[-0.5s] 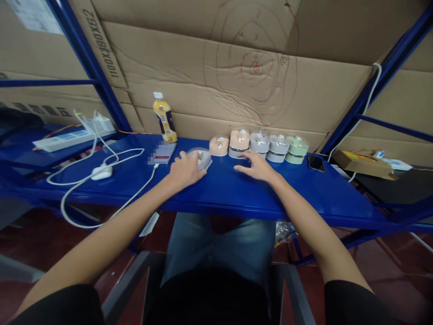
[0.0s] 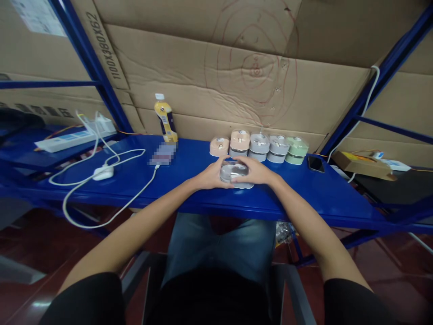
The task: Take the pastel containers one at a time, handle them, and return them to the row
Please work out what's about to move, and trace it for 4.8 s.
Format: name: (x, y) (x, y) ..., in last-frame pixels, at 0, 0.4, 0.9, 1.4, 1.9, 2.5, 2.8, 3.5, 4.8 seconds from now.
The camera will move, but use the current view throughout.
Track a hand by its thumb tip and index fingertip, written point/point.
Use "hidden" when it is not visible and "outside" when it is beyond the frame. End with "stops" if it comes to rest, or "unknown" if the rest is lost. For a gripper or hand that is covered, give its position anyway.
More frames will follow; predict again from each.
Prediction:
gray soap box with clear lid: (235, 173) (238, 176) (237, 178) (235, 172) (235, 174) (234, 174) (217, 143) (221, 138) (201, 136)
green soap box with clear lid: (298, 146) (298, 146) (298, 146) (298, 146) (298, 146) (298, 146) (298, 146) hidden (285, 140)
green soap box with clear lid: (295, 159) (295, 159) (295, 159) (295, 159) (295, 159) (295, 159) (295, 159) hidden (276, 154)
gray soap box with clear lid: (279, 144) (279, 144) (279, 144) (279, 144) (279, 144) (279, 144) (279, 144) hidden (259, 142)
gray soap box with clear lid: (276, 157) (276, 157) (276, 157) (276, 157) (276, 157) (276, 157) (276, 157) hidden (258, 156)
gray soap box with clear lid: (259, 143) (259, 143) (259, 143) (259, 143) (259, 143) (259, 143) (259, 143) hidden (239, 141)
gray soap box with clear lid: (257, 156) (257, 156) (257, 156) (257, 156) (257, 156) (257, 156) (257, 156) hidden (238, 154)
peach soap box with clear lid: (239, 140) (239, 140) (239, 140) (239, 140) (239, 140) (239, 140) (239, 140) hidden (220, 138)
gray soap box with clear lid: (238, 153) (238, 153) (238, 153) (238, 153) (238, 153) (238, 153) (238, 153) hidden (218, 153)
peach soap box with clear lid: (219, 147) (219, 147) (219, 147) (219, 147) (219, 147) (219, 147) (219, 147) (224, 151) (202, 150)
left hand: (235, 188)/(233, 158) (234, 185)/(238, 176) (219, 162)/(217, 155) (236, 185)/(232, 156) (235, 187)/(233, 161) (233, 188)/(231, 161) (221, 154)/(205, 136) (223, 134)/(213, 133) (195, 131)/(187, 129)
right hand: (231, 182)/(229, 160) (248, 164)/(250, 152) (250, 159)/(254, 149) (232, 182)/(228, 161) (231, 185)/(227, 163) (231, 186)/(228, 162) (273, 137)/(270, 134) unknown

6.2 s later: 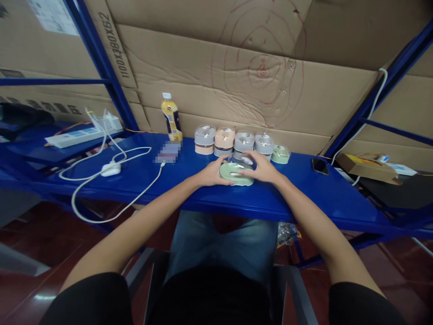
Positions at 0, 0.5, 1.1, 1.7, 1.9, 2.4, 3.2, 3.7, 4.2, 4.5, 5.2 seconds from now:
green soap box with clear lid: (236, 174) (236, 174) (234, 170) (236, 169) (235, 169) (246, 162) (296, 154) stops
green soap box with clear lid: (281, 154) (281, 154) (281, 154) (281, 154) (281, 154) (281, 154) (281, 154) (279, 155) (285, 171) (271, 175) (233, 172)
left hand: (234, 185)/(236, 159) (223, 164)/(224, 164) (229, 178)/(226, 153) (237, 183)/(234, 155) (238, 183)/(234, 156) (232, 179)/(230, 157) (231, 175)/(229, 161) (231, 175)/(230, 161) (231, 175)/(230, 160) (233, 181)/(231, 158) (231, 183)/(233, 158)
right hand: (238, 173)/(239, 153) (253, 164)/(255, 153) (246, 167)/(246, 149) (235, 183)/(229, 160) (234, 183)/(229, 160) (249, 172)/(246, 149) (288, 160)/(307, 154) (278, 165)/(275, 148) (272, 162)/(285, 157) (256, 174)/(262, 158) (242, 173)/(244, 154)

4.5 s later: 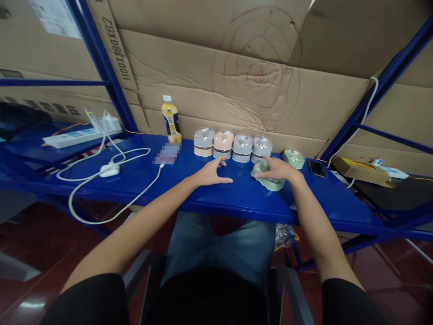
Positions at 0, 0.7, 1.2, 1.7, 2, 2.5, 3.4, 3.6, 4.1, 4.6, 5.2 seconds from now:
green soap box with clear lid: (268, 177) (231, 174) (231, 174) (232, 170) (234, 172) (237, 174) (278, 158) stops
gray soap box with clear lid: (262, 146) (262, 146) (262, 146) (262, 146) (262, 146) (262, 146) (262, 146) (262, 146) (262, 145) (229, 162) (232, 173)
left hand: (231, 182)/(229, 160) (229, 184)/(232, 160) (220, 166)/(218, 159) (229, 180)/(227, 157) (232, 186)/(231, 157) (230, 185)/(229, 160) (228, 179)/(228, 164) (228, 179)/(228, 165) (229, 179)/(228, 167) (222, 159)/(225, 155) (231, 185)/(231, 159)
right hand: (254, 175)/(260, 160) (240, 174)/(242, 156) (256, 170)/(259, 158) (241, 175)/(240, 154) (234, 183)/(230, 160) (240, 186)/(236, 163) (284, 159)/(285, 153) (259, 158)/(268, 141) (258, 150)/(266, 137) (240, 173)/(233, 153) (237, 172)/(238, 154)

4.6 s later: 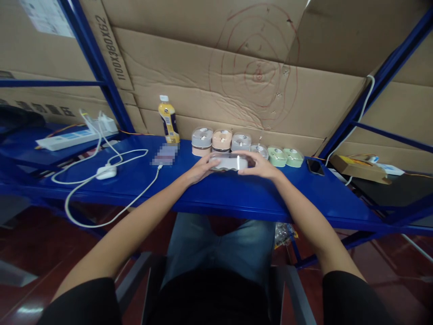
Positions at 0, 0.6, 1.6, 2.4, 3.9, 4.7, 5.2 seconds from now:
gray soap box with clear lid: (229, 162) (232, 173) (232, 169) (231, 169) (246, 149) (294, 148) (295, 150)
left hand: (221, 159)/(224, 155) (230, 185)/(230, 159) (231, 185)/(228, 155) (231, 184)/(229, 156) (223, 170)/(217, 148) (224, 170)/(221, 155) (225, 171)/(221, 157)
right hand: (239, 173)/(232, 153) (237, 171)/(237, 154) (234, 179)/(233, 152) (230, 181)/(225, 160) (245, 161)/(248, 137) (286, 145)/(302, 142) (246, 164)/(254, 156)

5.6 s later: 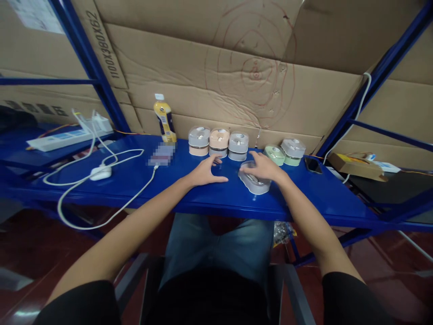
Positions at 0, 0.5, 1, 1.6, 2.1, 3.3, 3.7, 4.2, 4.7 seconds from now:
gray soap box with clear lid: (254, 179) (229, 173) (231, 173) (231, 170) (231, 169) (226, 171) stops
left hand: (226, 181)/(223, 157) (229, 190)/(230, 161) (230, 186)/(229, 159) (229, 185)/(227, 157) (227, 182)/(226, 155) (227, 185)/(226, 159) (227, 183)/(225, 159) stops
right hand: (237, 169)/(245, 155) (227, 184)/(226, 161) (231, 188)/(226, 162) (231, 180)/(230, 159) (231, 174)/(233, 153) (228, 184)/(225, 159) (227, 183)/(223, 159) (227, 182)/(222, 159) (231, 183)/(224, 160)

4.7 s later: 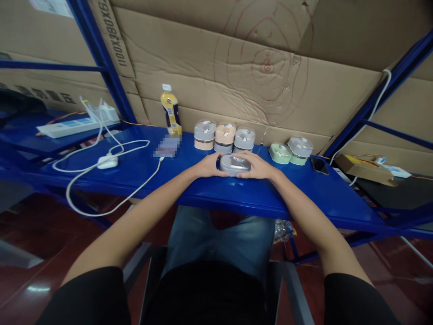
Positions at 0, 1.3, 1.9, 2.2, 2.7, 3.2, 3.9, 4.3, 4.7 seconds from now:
gray soap box with clear lid: (235, 164) (262, 143) (260, 147) (269, 148) stops
gray soap box with clear lid: (244, 138) (244, 138) (244, 138) (242, 138) (245, 128) (234, 152) (236, 168) (235, 167) (235, 170)
left hand: (230, 176)/(228, 157) (228, 167)/(225, 164) (227, 167)/(225, 164) (227, 167)/(226, 164) (220, 144)/(223, 145) (224, 159)/(231, 153) (230, 179)/(233, 165) (227, 166)/(227, 161) (220, 163)/(214, 146)
right hand: (235, 179)/(229, 156) (254, 149)/(266, 138) (254, 152)/(264, 139) (240, 152)/(241, 133) (247, 131)/(251, 116) (241, 158)/(237, 139) (244, 154)/(246, 141) (251, 147)/(254, 138) (250, 164)/(251, 153)

